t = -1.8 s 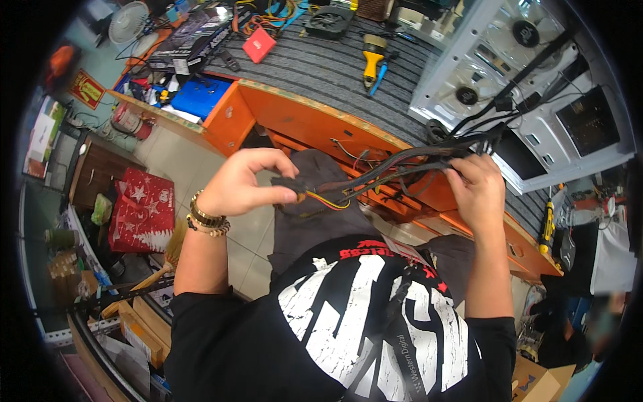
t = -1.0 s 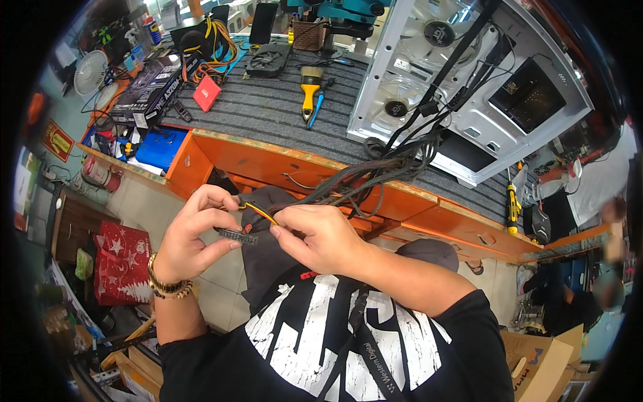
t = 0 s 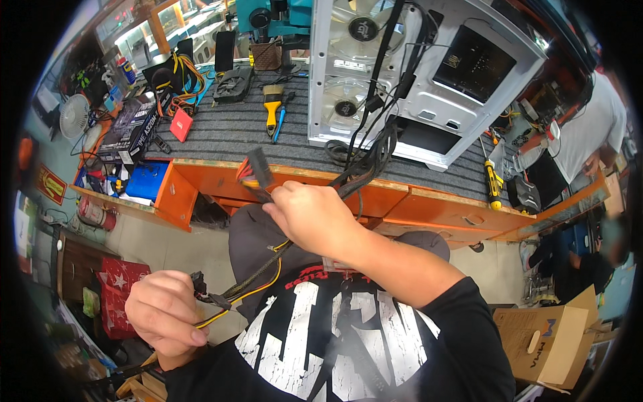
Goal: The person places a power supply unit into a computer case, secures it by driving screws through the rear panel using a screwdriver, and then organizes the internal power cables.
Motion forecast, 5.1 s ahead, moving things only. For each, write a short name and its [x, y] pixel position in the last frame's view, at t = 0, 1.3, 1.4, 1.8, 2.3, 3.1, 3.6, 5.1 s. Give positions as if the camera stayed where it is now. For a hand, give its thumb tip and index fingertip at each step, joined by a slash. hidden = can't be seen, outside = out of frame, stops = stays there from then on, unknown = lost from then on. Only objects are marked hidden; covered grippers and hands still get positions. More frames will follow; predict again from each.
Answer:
thick black sleeved 24-pin power cable: [347, 186] [459, 163] [455, 169] [452, 179] [445, 192] [453, 178] [455, 177] [384, 164]
bundle of black sleeved power cables with yellow wires: [256, 273] [374, 170] [374, 170] [373, 169] [369, 166] [369, 168] [367, 161] [359, 144]
left hand: [208, 335]/[197, 329] [353, 177]/[356, 161] [354, 173]/[359, 157] [351, 164]/[350, 160] [343, 163]/[350, 150] [348, 173]/[354, 154] [338, 163]/[344, 153] [360, 178]/[341, 141]
right hand: [269, 212]/[283, 207] [542, 149]/[522, 154] [538, 160]/[520, 165] [523, 175]/[510, 178] [510, 177]/[495, 187] [532, 183]/[518, 186] [526, 183]/[515, 189] [375, 184]/[398, 163]

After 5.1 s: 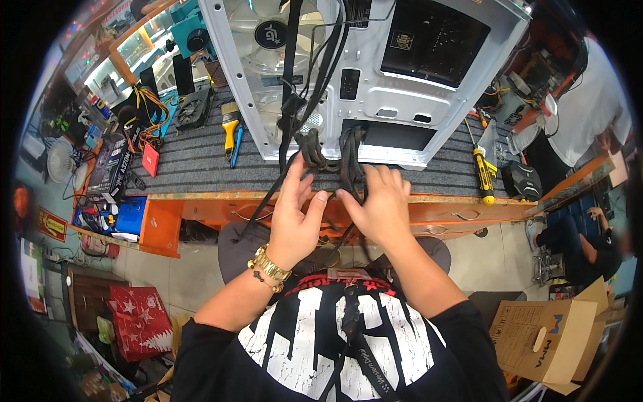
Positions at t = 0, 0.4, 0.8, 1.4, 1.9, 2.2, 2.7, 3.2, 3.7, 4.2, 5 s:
thick black sleeved 24-pin power cable: [352, 171] [367, 167] [387, 160] [388, 158] [389, 161] [381, 167] [369, 161] [368, 164] [368, 156] [386, 154] [388, 147]
bundle of black sleeved power cables with yellow wires: [316, 156] [324, 155] [345, 148] [349, 136] [354, 132] [355, 131] [347, 140] [350, 138] [347, 144] [356, 140] [360, 138]
left hand: [322, 193]/[297, 156] [328, 184]/[296, 148] [350, 170]/[326, 137] [350, 156]/[339, 127] [344, 161]/[354, 129] [341, 165]/[347, 132] [347, 161]/[329, 139] [349, 146]/[341, 137] [348, 182]/[337, 141] [348, 157]/[348, 132] [363, 156]/[349, 127]
right hand: [344, 195]/[367, 168] [365, 181]/[374, 171] [398, 175]/[392, 162] [402, 171]/[395, 159] [400, 173]/[392, 155] [397, 181]/[384, 128] [389, 178]/[368, 123] [388, 180]/[369, 133] [388, 176]/[363, 130] [404, 167]/[382, 138] [406, 159]/[388, 139]

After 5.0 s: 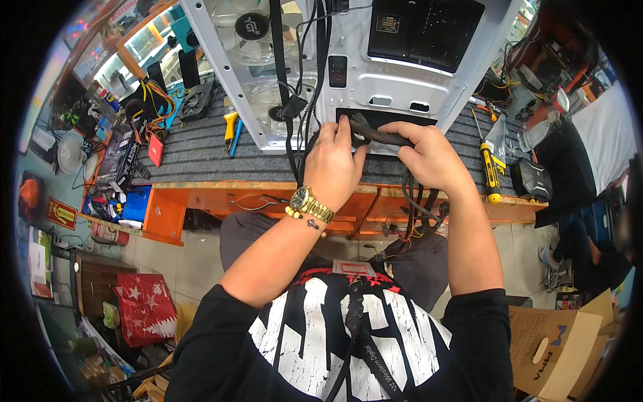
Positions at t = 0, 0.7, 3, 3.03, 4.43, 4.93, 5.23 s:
thick black sleeved 24-pin power cable: [385, 138] [376, 149] [380, 165] [380, 168] [382, 193] [365, 200] [363, 204]
bundle of black sleeved power cables with yellow wires: [356, 129] [352, 128] [360, 194] [359, 197] [346, 202] [346, 229] [346, 229]
left hand: [360, 147]/[344, 117] [348, 152]/[340, 121] [349, 138]/[356, 134] [349, 137]/[356, 132] [330, 134]/[347, 143] [346, 173]/[345, 176] [356, 189]/[363, 205]
right hand: [403, 150]/[385, 130] [393, 165]/[365, 122] [394, 180]/[395, 198] [391, 183]/[392, 202] [335, 125]/[334, 148] [329, 126]/[324, 134] [339, 120]/[337, 134]

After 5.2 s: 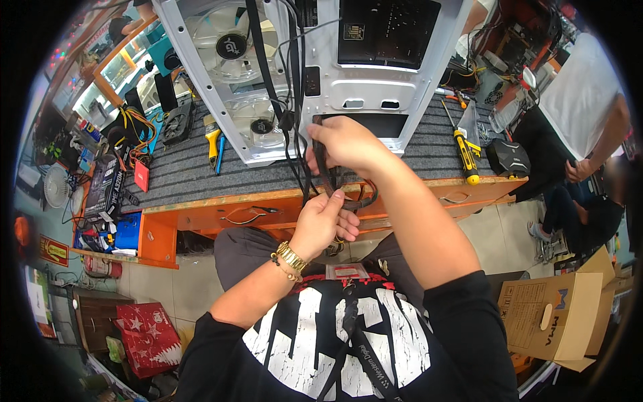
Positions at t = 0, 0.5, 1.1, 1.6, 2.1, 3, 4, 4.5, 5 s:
thick black sleeved 24-pin power cable: [347, 203] [354, 189] [362, 124] [313, 123] [314, 105] [303, 109] [290, 114] [277, 111] [287, 112]
thin black front-panel cables: [288, 119] [288, 119] [286, 127] [259, 131] [248, 126] [273, 120] [280, 129] [271, 130] [291, 128]
left hand: [339, 190]/[347, 205] [350, 183]/[372, 205] [321, 165]/[321, 147] [275, 147]/[301, 157] [274, 156]/[268, 169] [278, 154]/[288, 152] [244, 115]/[270, 120] [246, 101]/[261, 100] [244, 90]/[260, 90]
right hand: [314, 128]/[314, 141] [393, 159]/[378, 168] [359, 90]/[336, 103] [298, 111]/[292, 119] [299, 104]/[296, 114] [289, 108]/[286, 118] [271, 112]/[269, 118] [256, 110]/[261, 119] [304, 117]/[295, 102]

